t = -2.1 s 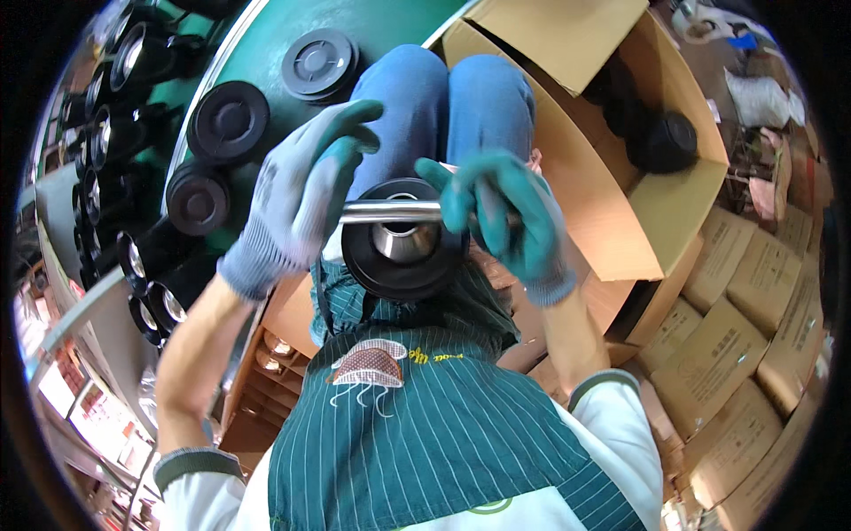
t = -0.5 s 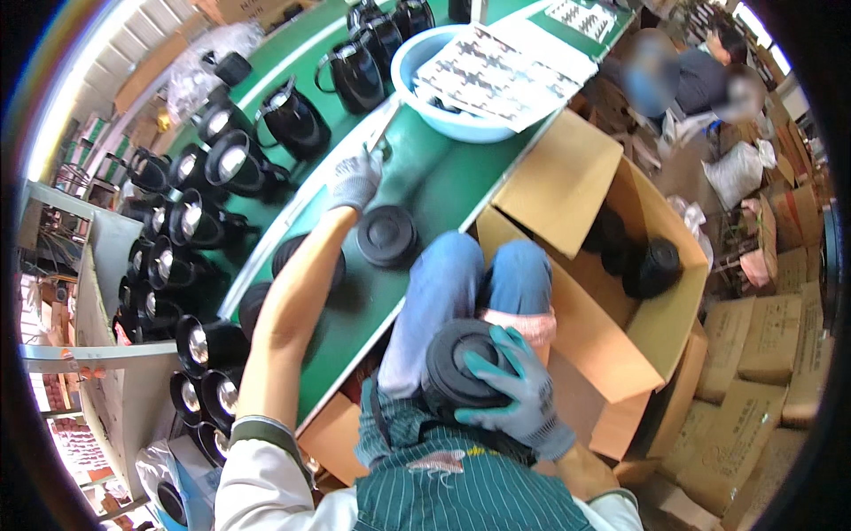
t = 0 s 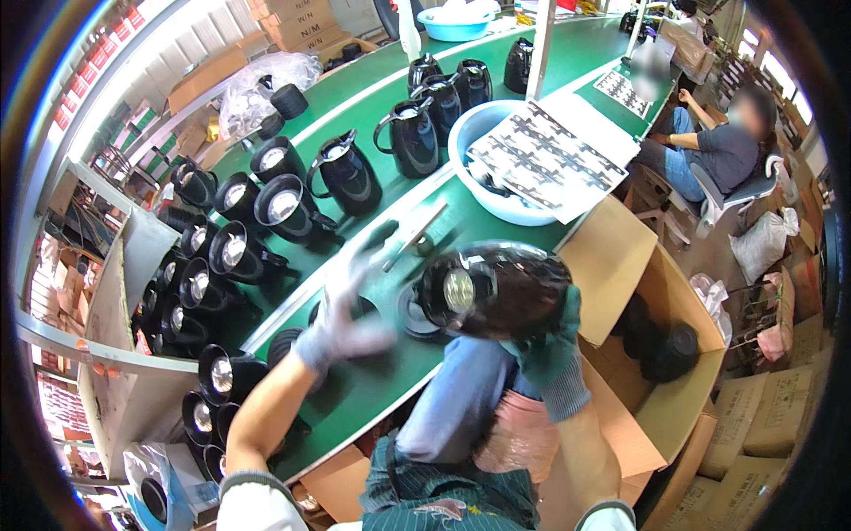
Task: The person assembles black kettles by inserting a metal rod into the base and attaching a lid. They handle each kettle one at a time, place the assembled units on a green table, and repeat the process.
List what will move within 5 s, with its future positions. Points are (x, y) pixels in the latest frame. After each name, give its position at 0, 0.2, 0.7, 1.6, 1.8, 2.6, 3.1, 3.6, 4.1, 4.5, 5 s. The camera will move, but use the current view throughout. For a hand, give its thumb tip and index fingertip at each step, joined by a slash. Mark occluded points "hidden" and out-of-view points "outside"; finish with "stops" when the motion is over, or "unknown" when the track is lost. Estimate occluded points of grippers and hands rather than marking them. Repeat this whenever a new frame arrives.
black kettle: (495, 292) (412, 245) (366, 188) (377, 159) stops
black kettle: (291, 211) (291, 211) (291, 211) (301, 221) (346, 277) (363, 424) (369, 420) (391, 435) (420, 421) (422, 423) (401, 446)
round black base cap: (420, 312) (420, 312) (420, 312) (420, 312) (420, 312) (420, 312) (391, 365) (444, 437) (499, 424) (495, 411) (450, 461)
left hand: (411, 316)/(404, 236) (381, 306)/(359, 243) (367, 198)/(349, 167) (294, 270)/(291, 245) (306, 330)/(288, 292) (369, 439)/(370, 414) (375, 432)/(379, 408) (358, 421)/(379, 409) (365, 405)/(373, 379) (367, 407)/(364, 380) (396, 431)/(401, 406)
right hand: (576, 296)/(539, 279) (487, 230)/(449, 226) (389, 189)/(359, 196) (325, 257)/(302, 224) (385, 326)/(373, 288) (410, 392)/(404, 369) (402, 414)/(388, 313) (441, 501)/(436, 392) (485, 469)/(492, 375) (492, 435)/(503, 363) (446, 508)/(453, 398)

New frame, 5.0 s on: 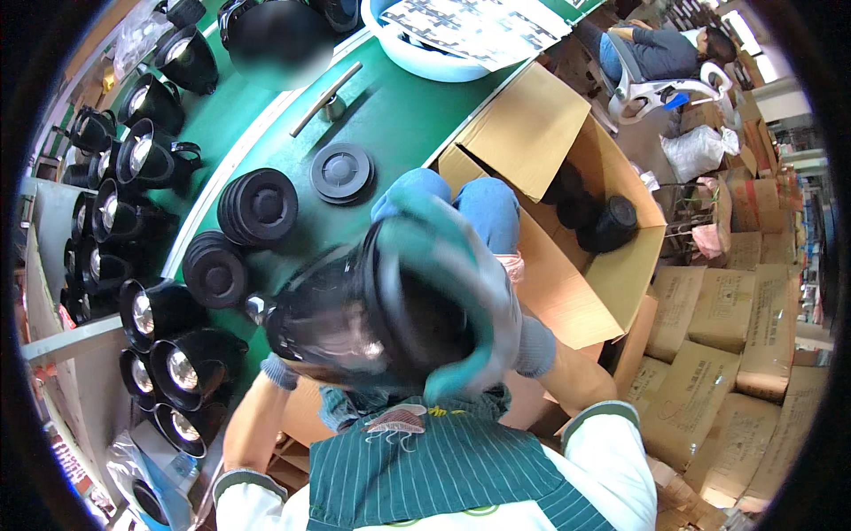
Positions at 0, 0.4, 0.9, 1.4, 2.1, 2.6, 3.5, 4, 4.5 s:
metal T-handle wrench: (328, 102) (328, 102) (328, 102) (328, 102) (328, 102) (328, 102) (433, 235) (432, 290) (412, 203)
black kettle: (348, 316) (348, 286) (369, 285) (374, 263) (416, 261) (441, 302) (467, 304) (437, 321) (442, 320)
round black base cap: (419, 312) (444, 273) (470, 280) (476, 242) (453, 274) (443, 286) (472, 293) (437, 310) (443, 299)
left hand: (339, 306)/(338, 274) (300, 275)/(300, 247) (280, 271)/(302, 241) (294, 272)/(313, 242) (364, 271)/(346, 225) (345, 125)/(330, 95) (472, 334)/(458, 254) (423, 204)/(437, 153) (373, 145)/(373, 168)
right hand: (427, 387)/(407, 220) (458, 329)/(451, 223) (454, 339)/(444, 252) (479, 316)/(460, 187) (533, 243)/(504, 187) (476, 326)/(456, 237) (444, 210)/(416, 190) (500, 379)/(497, 367) (455, 374)/(470, 274)

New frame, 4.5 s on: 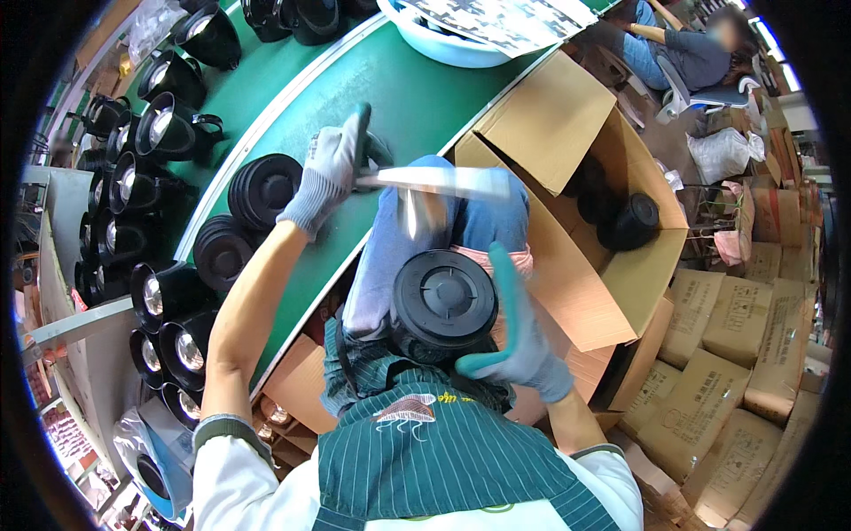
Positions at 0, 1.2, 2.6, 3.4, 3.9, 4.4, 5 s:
metal T-handle wrench: (423, 192) (400, 100) stops
black kettle: (443, 316) (240, 55) (259, 47) stops
black kettle: (209, 37) (209, 37) (357, 215) (321, 298) (345, 296) (345, 299) (376, 301)
round black base cap: (354, 159) (354, 159) hidden (350, 156) (355, 241) (427, 297) (477, 289)
left hand: (381, 133)/(383, 156) (242, 76)/(218, 55) (240, 262)/(236, 204) (294, 297)/(303, 273) (304, 296)/(321, 268) (317, 295)/(341, 267) (326, 269)/(333, 243)
right hand: (453, 371)/(474, 270) (404, 95)/(392, 112) (395, 268)/(398, 208) (347, 193)/(355, 128) (374, 315)/(340, 187) (437, 382)/(418, 231) (481, 249)/(448, 245)

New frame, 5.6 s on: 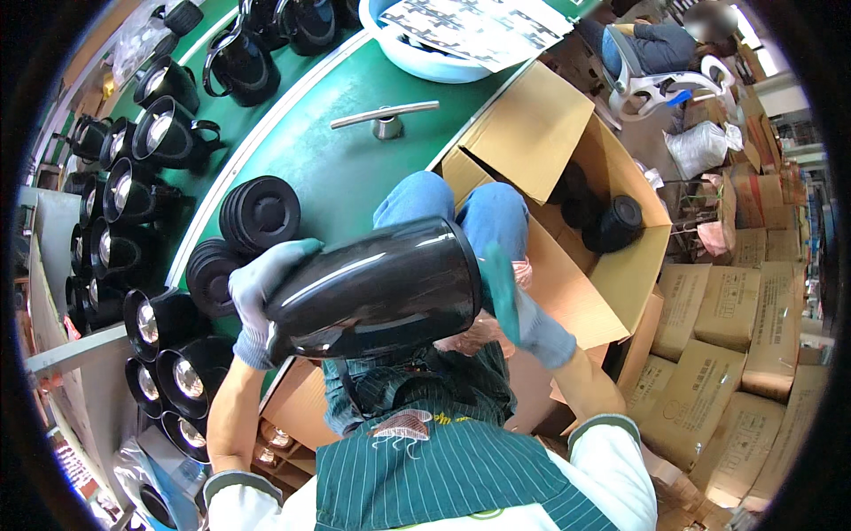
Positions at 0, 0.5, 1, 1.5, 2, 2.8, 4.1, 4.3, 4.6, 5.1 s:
metal T-handle wrench: (386, 118) (386, 118) (386, 118) (386, 118) (381, 116) (448, 286) (436, 290) (444, 261) (408, 303) (388, 268)
black kettle: (375, 289) (368, 277) (397, 273) (484, 278) (460, 301) (448, 327) (406, 306) (415, 323) (426, 345) (417, 349)
round black base cap: (467, 272) (461, 259) (492, 250) (473, 267) (457, 281) (450, 316) (417, 299) (420, 310) (425, 324) (413, 328)
left hand: (312, 278)/(314, 249) (305, 275)/(317, 250) (321, 263)/(312, 226) (396, 337)/(407, 291) (385, 128)/(374, 102) (429, 309)/(424, 269) (491, 244)/(490, 221) (455, 291)/(406, 263) (436, 298)/(394, 301) (433, 320)/(382, 284)
right hand: (458, 305)/(459, 249) (458, 323)/(465, 218) (496, 271)/(482, 205) (539, 247)/(519, 188) (434, 315)/(464, 227) (492, 234)/(448, 215) (392, 413)/(409, 387) (396, 414)/(394, 387) (483, 288)/(449, 249) (410, 213)/(380, 209)

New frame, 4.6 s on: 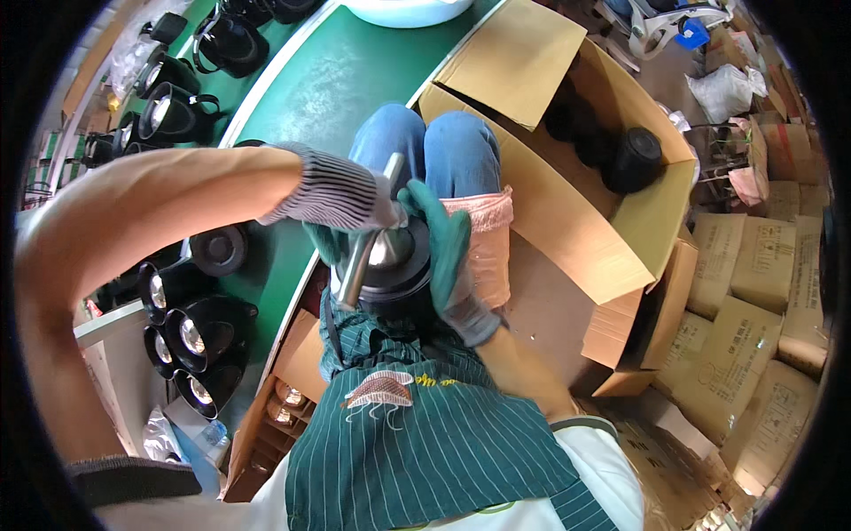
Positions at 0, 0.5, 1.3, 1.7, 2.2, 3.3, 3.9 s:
metal T-handle wrench: (376, 236) (363, 206) (405, 240) (386, 247) (372, 237) (328, 101) (328, 101)
black kettle: (395, 279) (393, 287) (393, 279) (384, 292) (369, 268) (390, 305) (251, 48)
round black base cap: (392, 256) (388, 264) (388, 267) (381, 285) (371, 263) (389, 301) hidden
left hand: (398, 226)/(363, 235) (404, 253)/(352, 220) (389, 285)/(408, 217) (400, 295)/(397, 236) (392, 280)/(416, 226) (326, 127)/(308, 96) (241, 88)/(210, 59)
right hand: (447, 210)/(417, 178) (375, 147)/(348, 149) (463, 253)/(458, 278) (432, 338)/(461, 305) (375, 367)/(397, 357) (412, 361)/(445, 273) (301, 26)/(258, 59)

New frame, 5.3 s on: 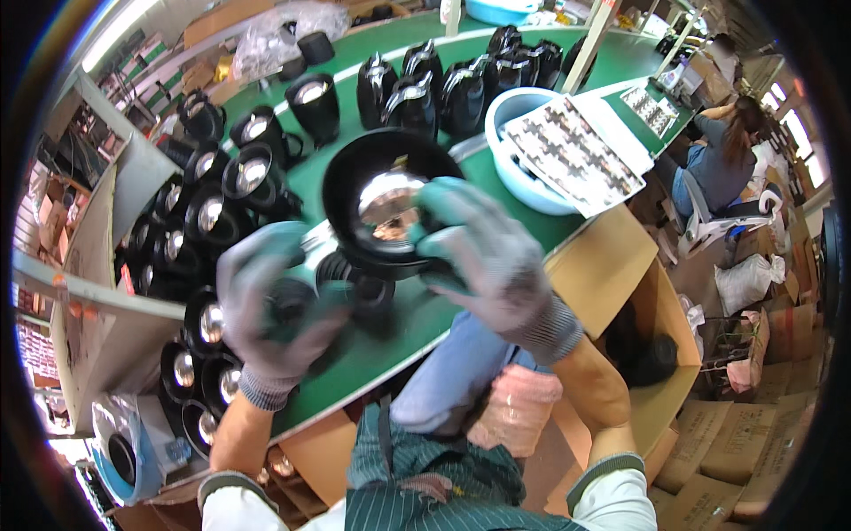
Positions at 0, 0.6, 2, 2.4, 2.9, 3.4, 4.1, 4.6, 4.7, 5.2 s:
black kettle: (388, 206) (360, 401) (467, 397) (495, 392) (465, 428) (470, 377) (463, 378) (483, 383) (484, 386) (541, 427)
round black base cap: (366, 284) (366, 284) (531, 383) (545, 372) (537, 446) (532, 382) (536, 361) (556, 376) (550, 382) (526, 405)
left hand: (307, 280)/(295, 243) (373, 418)/(376, 385) (390, 373)/(389, 342) (417, 371)/(427, 342) (412, 395)/(424, 373) (389, 346)/(395, 316) (406, 356)/(413, 321) (399, 347)/(404, 311) (404, 353)/(407, 317) (452, 282)/(451, 247)
right hand: (437, 273)/(442, 239) (419, 425)/(414, 406) (509, 412)/(504, 342) (542, 380)/(527, 324) (499, 490)/(534, 392) (516, 446)/(550, 348) (523, 382)/(534, 327) (546, 385)/(541, 318) (548, 378)/(541, 320) (510, 432)/(524, 367)

